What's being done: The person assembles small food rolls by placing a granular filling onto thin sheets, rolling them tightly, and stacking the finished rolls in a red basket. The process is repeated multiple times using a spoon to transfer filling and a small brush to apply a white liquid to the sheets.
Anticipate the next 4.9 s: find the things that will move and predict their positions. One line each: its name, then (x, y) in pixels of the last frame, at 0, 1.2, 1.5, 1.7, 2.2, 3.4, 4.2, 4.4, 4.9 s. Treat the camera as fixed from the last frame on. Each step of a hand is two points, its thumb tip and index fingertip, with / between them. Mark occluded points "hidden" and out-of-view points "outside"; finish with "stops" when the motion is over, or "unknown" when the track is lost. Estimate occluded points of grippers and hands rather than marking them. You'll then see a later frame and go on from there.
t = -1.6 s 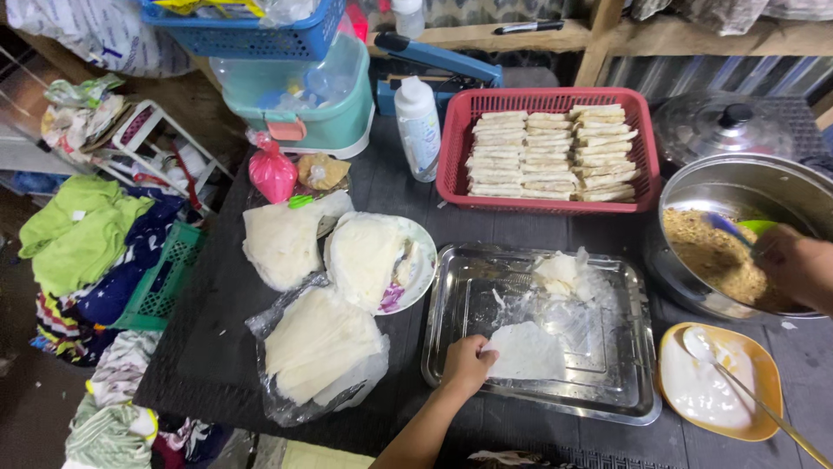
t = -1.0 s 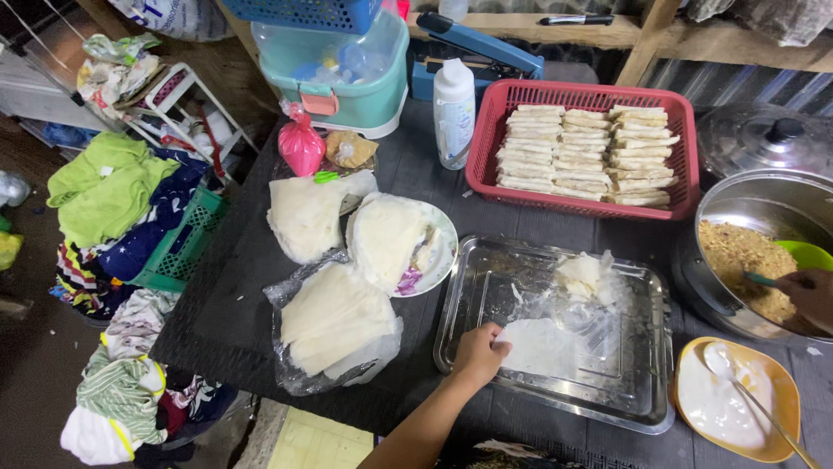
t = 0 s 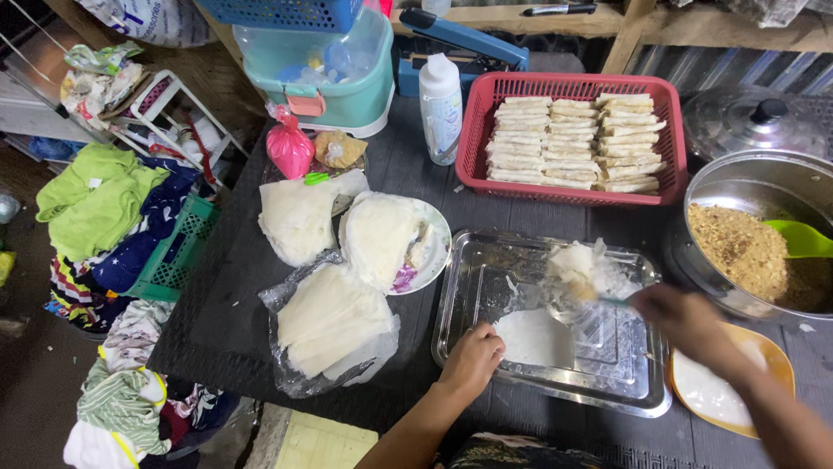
small blue plastic spoon: (603, 300) (572, 358) (572, 358) (551, 339) (551, 341) (733, 268) (731, 275) stops
left hand: (500, 355)/(501, 353) (497, 359)/(496, 357) (498, 359)/(496, 356) (499, 359)/(496, 357) (499, 358)/(495, 357) (502, 358)/(497, 356) (502, 359)/(495, 357) (503, 357)/(497, 355) (500, 334)/(495, 335)
right hand: (637, 308)/(637, 299) (592, 377)/(596, 369) (586, 376)/(589, 368) (576, 365)/(575, 351) (580, 360)/(578, 349) (744, 282)/(761, 270) (571, 374)/(566, 360) (573, 372)/(570, 359) (572, 355)/(559, 338)

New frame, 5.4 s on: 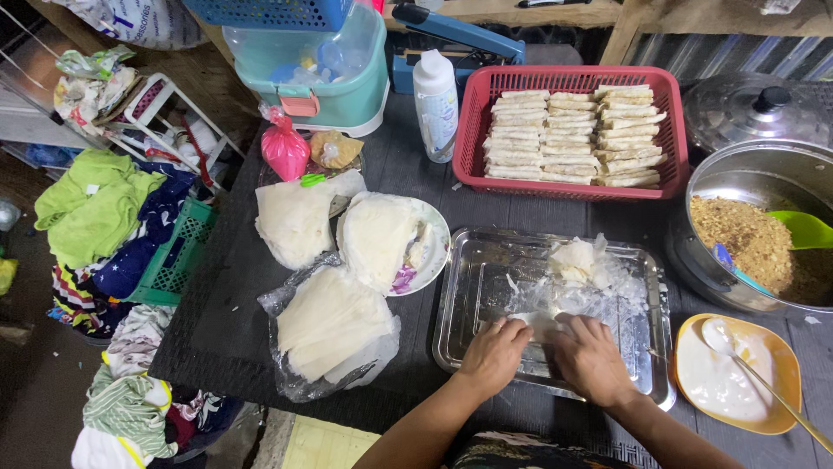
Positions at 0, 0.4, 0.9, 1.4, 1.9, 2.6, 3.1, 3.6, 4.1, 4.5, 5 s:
thin white spring roll wrapper: (539, 331) (534, 333) (537, 338) (533, 335) stops
left hand: (518, 345)/(527, 329) (522, 362)/(525, 343) (535, 372)/(529, 340) (543, 382)/(529, 368) (538, 386)/(529, 356) (503, 347)/(482, 337) (515, 350)/(513, 335) (532, 377)/(530, 352) stops
right hand: (555, 353)/(547, 330) (547, 360)/(542, 343) (570, 348)/(575, 336) (556, 344)/(561, 328) (553, 354)/(547, 335) (529, 375)/(524, 336) (533, 381)/(527, 346) (542, 379)/(543, 339) (671, 369)/(702, 355) (597, 363)/(592, 316) (611, 348)/(542, 324)

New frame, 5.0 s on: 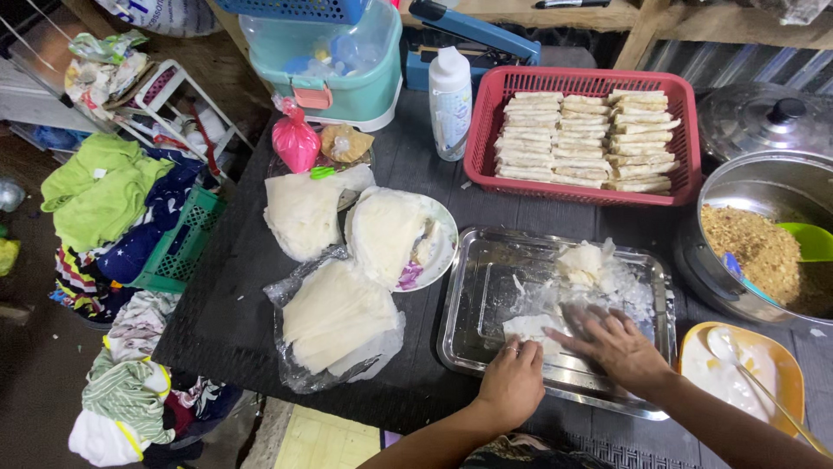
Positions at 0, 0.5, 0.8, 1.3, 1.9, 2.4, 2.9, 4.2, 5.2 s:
left hand: (537, 381)/(533, 346) (537, 381)/(535, 347) (538, 379)/(534, 349) (538, 376)/(534, 347) (539, 375)/(535, 347) (538, 377)/(534, 356) (537, 377)/(533, 349) (535, 375)/(530, 355) (530, 342)/(531, 339)
right hand: (617, 351)/(549, 324) (587, 346)/(535, 312) (615, 339)/(621, 307) (620, 358)/(617, 316) (563, 346)/(515, 314) (557, 340)/(502, 318) (575, 346)/(521, 319) (561, 362)/(547, 339) (547, 353)/(540, 338)

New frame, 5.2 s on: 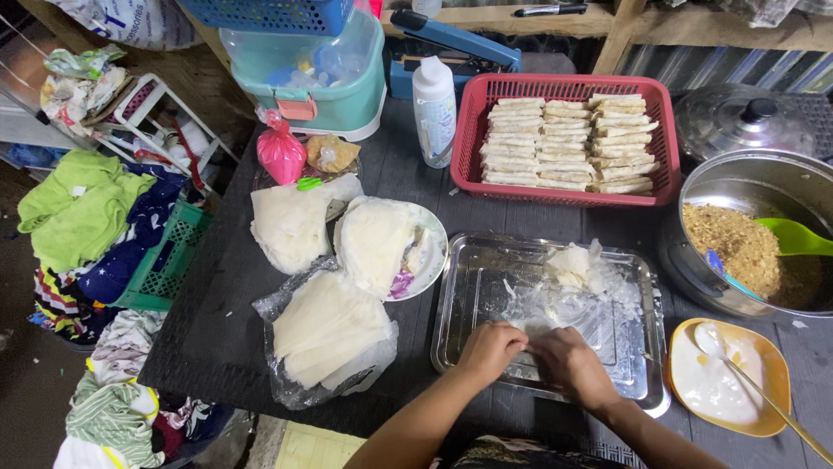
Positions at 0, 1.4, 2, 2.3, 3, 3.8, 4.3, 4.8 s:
left hand: (522, 346)/(523, 343) (509, 347)/(519, 340) (510, 349)/(516, 339) (506, 348)/(513, 341) (511, 339)/(513, 333) (508, 333)/(520, 330) (514, 334)/(518, 329) (508, 327)/(516, 322)
right hand: (540, 357)/(532, 342) (541, 358)/(532, 337) (540, 358)/(530, 337) (537, 354)/(534, 340) (542, 353)/(535, 334) (546, 346)/(533, 329) (543, 346)/(532, 324) (550, 348)/(538, 318)

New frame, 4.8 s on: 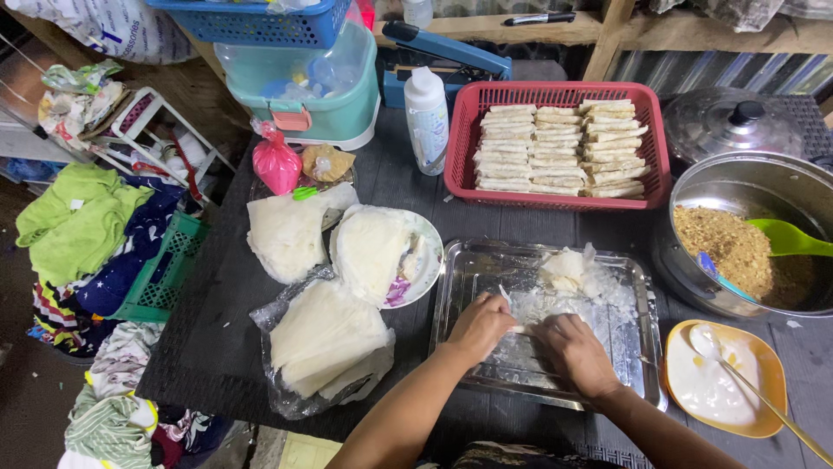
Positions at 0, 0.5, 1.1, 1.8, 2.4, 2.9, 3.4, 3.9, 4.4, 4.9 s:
thin white spring roll wrapper: (523, 328) (524, 324) (530, 332) (529, 348) (534, 349) (528, 350) (529, 350) (528, 348) stops
left hand: (505, 331)/(513, 326) (513, 331)/(515, 321) (516, 335)/(516, 318) (511, 353)/(517, 343) (505, 352)/(516, 343) (501, 361)/(513, 351) (503, 366)/(514, 354) (509, 357)/(520, 350) (512, 351)/(516, 346) (509, 350)/(516, 344)
right hand: (547, 351)/(534, 322) (542, 340)/(536, 320) (547, 345)/(543, 332) (647, 364)/(670, 343) (580, 363)/(564, 339) (570, 367)/(520, 334) (560, 341)/(511, 339) (546, 368)/(538, 343) (530, 363)/(530, 346) (537, 360)/(533, 340)

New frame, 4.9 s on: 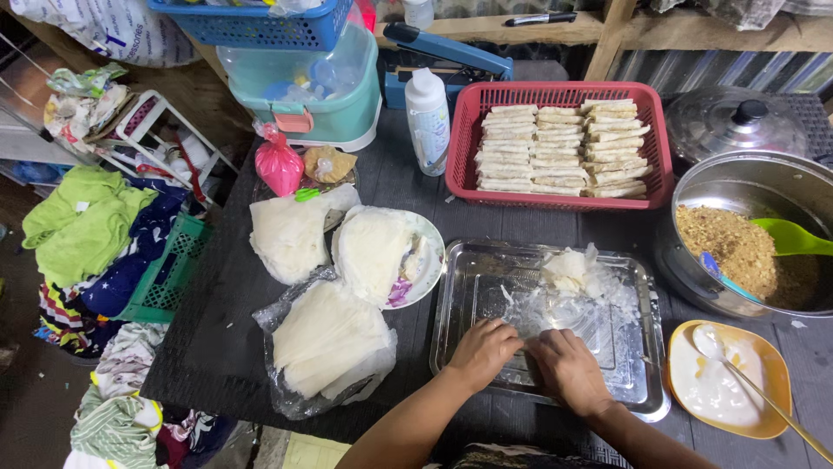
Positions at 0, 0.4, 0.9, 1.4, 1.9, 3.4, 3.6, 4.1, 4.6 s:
thin white spring roll wrapper: (527, 344) (529, 343) (533, 338) (534, 321) (522, 305) (505, 144) (498, 156) stops
left hand: (510, 350)/(517, 345) (507, 347)/(520, 342) (510, 342)/(522, 332) (515, 322)/(511, 295) (521, 309)/(520, 298) (489, 146)/(485, 138) (438, 180)/(437, 172) (343, 235)/(337, 229) (362, 227)/(356, 221)
right hand: (538, 360)/(534, 341) (547, 362)/(540, 341) (549, 358)/(542, 334) (556, 330)/(550, 310) (532, 319)/(529, 302) (512, 144)/(510, 133) (508, 151)/(505, 135) (483, 248)/(477, 231) (469, 274)/(468, 266)

